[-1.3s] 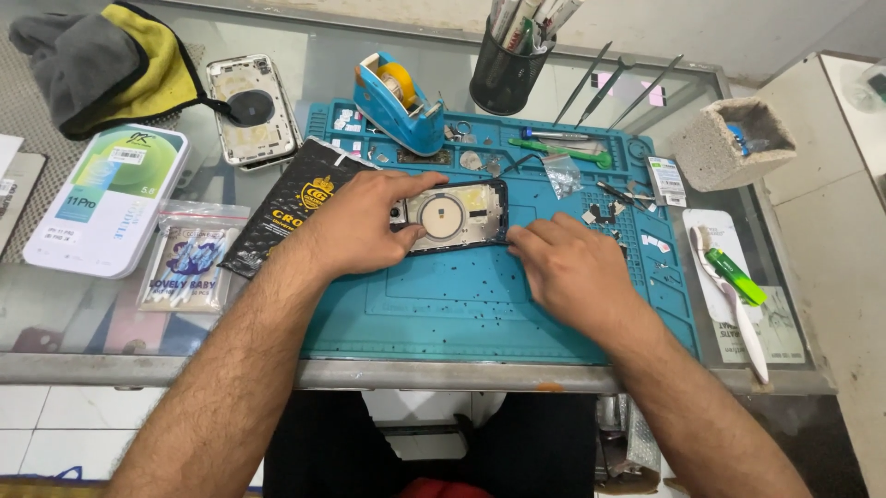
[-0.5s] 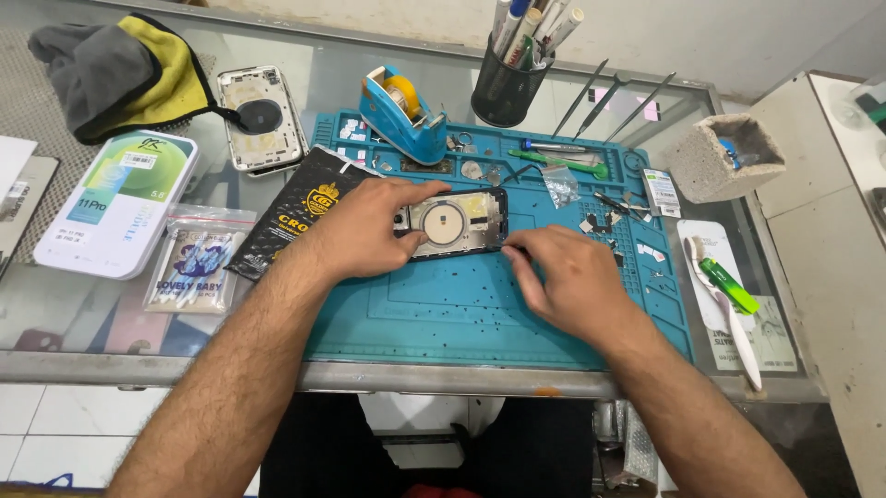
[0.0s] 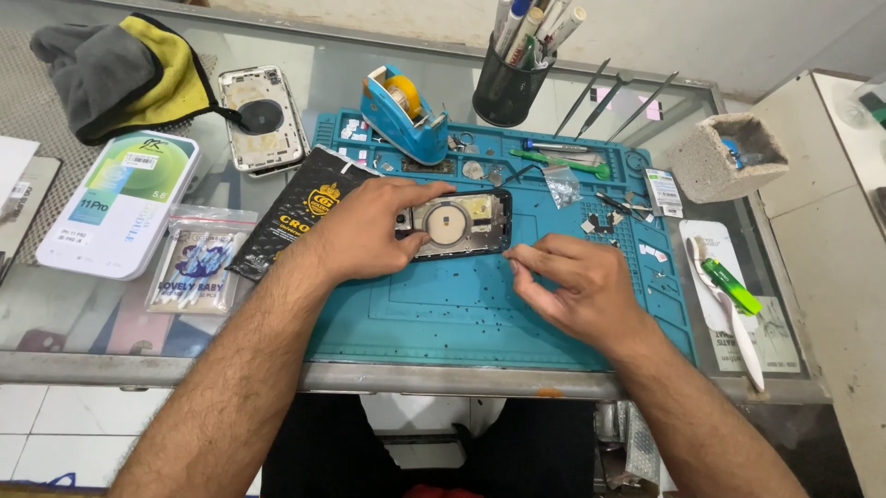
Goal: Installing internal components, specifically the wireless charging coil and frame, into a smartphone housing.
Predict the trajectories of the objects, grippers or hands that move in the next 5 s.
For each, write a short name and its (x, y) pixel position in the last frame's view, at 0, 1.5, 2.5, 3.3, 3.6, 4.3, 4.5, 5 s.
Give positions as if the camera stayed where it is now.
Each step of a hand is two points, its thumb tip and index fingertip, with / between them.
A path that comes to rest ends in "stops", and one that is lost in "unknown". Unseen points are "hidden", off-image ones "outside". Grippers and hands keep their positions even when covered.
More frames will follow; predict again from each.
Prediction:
right hand: (514, 261)/(508, 262) (540, 250)/(527, 248) (544, 254)/(528, 250) (537, 259)/(516, 259) (531, 263)/(509, 260) (520, 252)/(505, 250) (516, 256)/(505, 247) (527, 254)/(510, 252)

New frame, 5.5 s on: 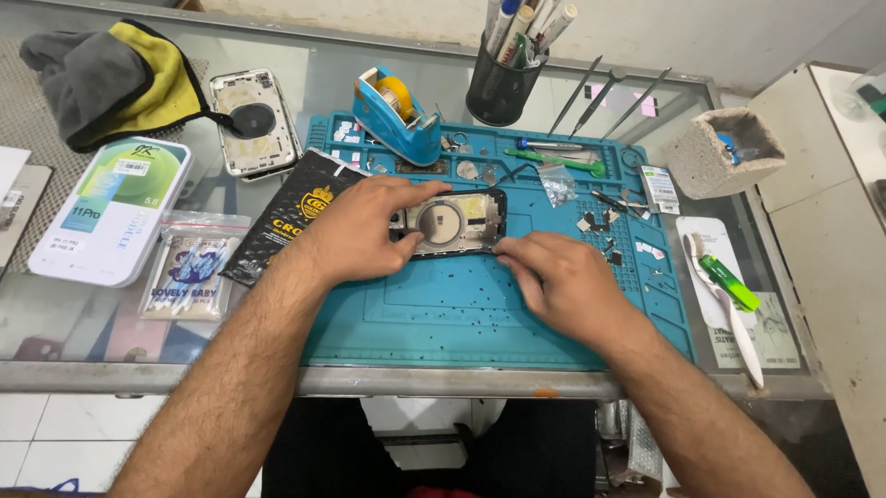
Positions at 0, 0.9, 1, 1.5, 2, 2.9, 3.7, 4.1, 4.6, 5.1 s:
left hand: (416, 235)/(444, 181) (415, 235)/(441, 180) (415, 235)/(441, 181) (415, 235)/(441, 181) (414, 235)/(440, 185) (427, 260)/(441, 185) stops
right hand: (504, 254)/(492, 249) (524, 257)/(506, 256) (522, 257)/(504, 256) (511, 251)/(498, 244) (523, 252)/(509, 246) (530, 255)/(506, 255) (532, 254)/(508, 258) (528, 257)/(502, 258) (520, 254)/(495, 252) (523, 254)/(500, 252)

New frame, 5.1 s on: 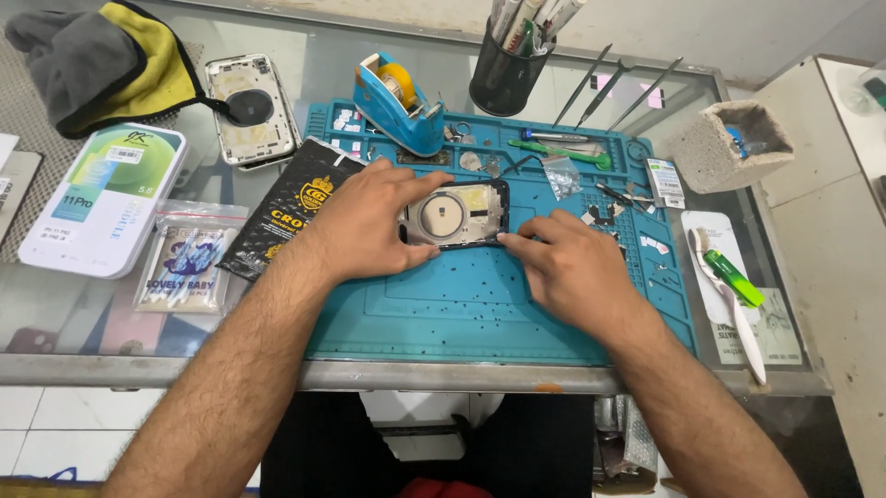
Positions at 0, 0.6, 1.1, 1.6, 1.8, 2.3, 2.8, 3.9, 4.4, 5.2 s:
right hand: (527, 248)/(504, 245) (525, 251)/(504, 246) (527, 248)/(503, 240) (516, 244)/(504, 245) (520, 248)/(506, 246) (511, 242)/(501, 240) (519, 246)/(502, 234) (514, 253)/(504, 243) (513, 244)/(503, 233) (500, 240)/(496, 231)

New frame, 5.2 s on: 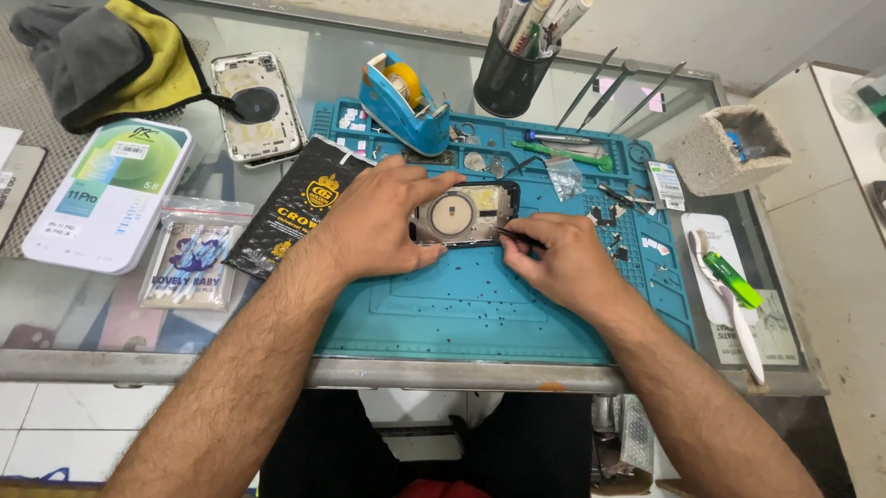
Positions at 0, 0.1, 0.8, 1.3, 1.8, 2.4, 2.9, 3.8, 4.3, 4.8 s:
thin black scraping tool: (523, 239) (524, 238) (526, 237) (523, 235) (524, 234) (525, 234) (547, 229) hidden hidden hidden
right hand: (504, 240)/(500, 231) (505, 239)/(503, 227) (512, 238)/(509, 227) (510, 237)/(507, 228) (508, 240)/(505, 230) (510, 237)/(507, 229) (528, 224)/(516, 214) (529, 248)/(512, 238) (534, 242)/(507, 236) (528, 246)/(512, 241)

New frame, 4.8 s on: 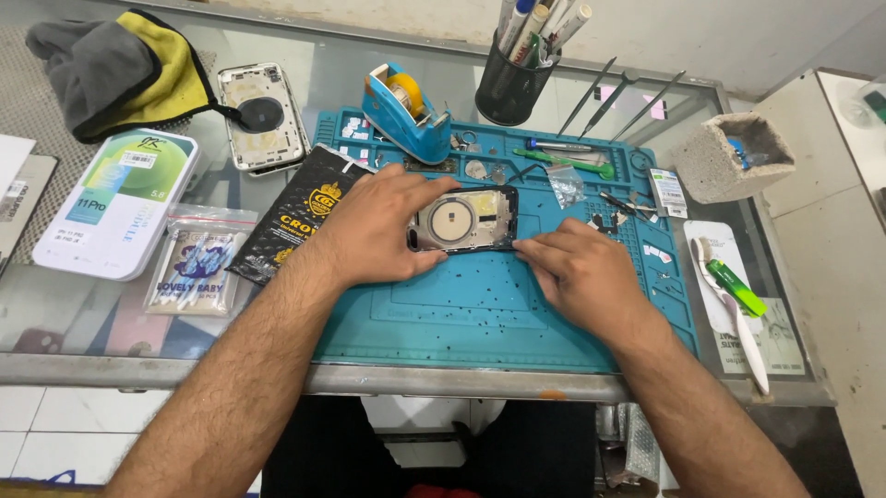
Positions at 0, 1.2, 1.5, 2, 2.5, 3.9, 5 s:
right hand: (528, 253)/(513, 248) (535, 271)/(509, 264) (533, 268)/(505, 262) (529, 259)/(512, 261) (519, 254)/(510, 252) (512, 264)/(501, 261) (527, 256)/(517, 250)

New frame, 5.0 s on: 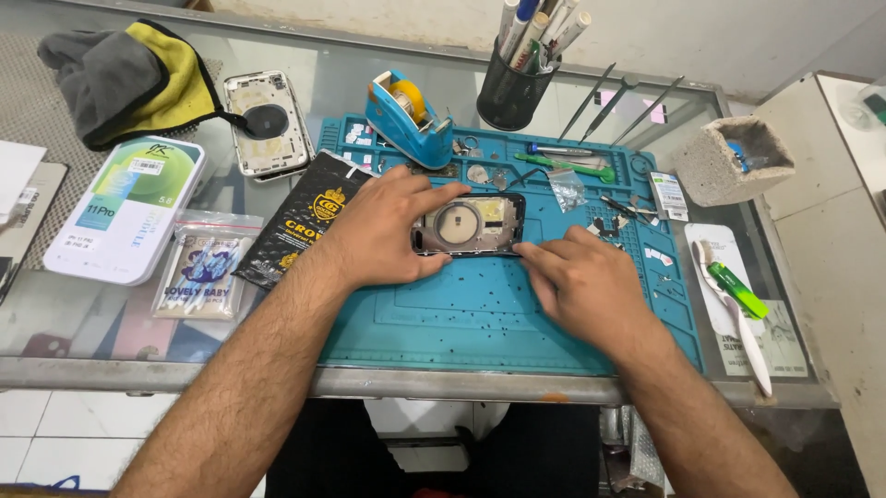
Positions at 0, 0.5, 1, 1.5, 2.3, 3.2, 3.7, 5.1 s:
right hand: (529, 260)/(519, 253) (530, 268)/(508, 260) (526, 263)/(505, 257) (525, 266)/(501, 256) (525, 261)/(502, 254) (517, 256)/(501, 249) (511, 254)/(495, 244) (510, 256)/(497, 253)

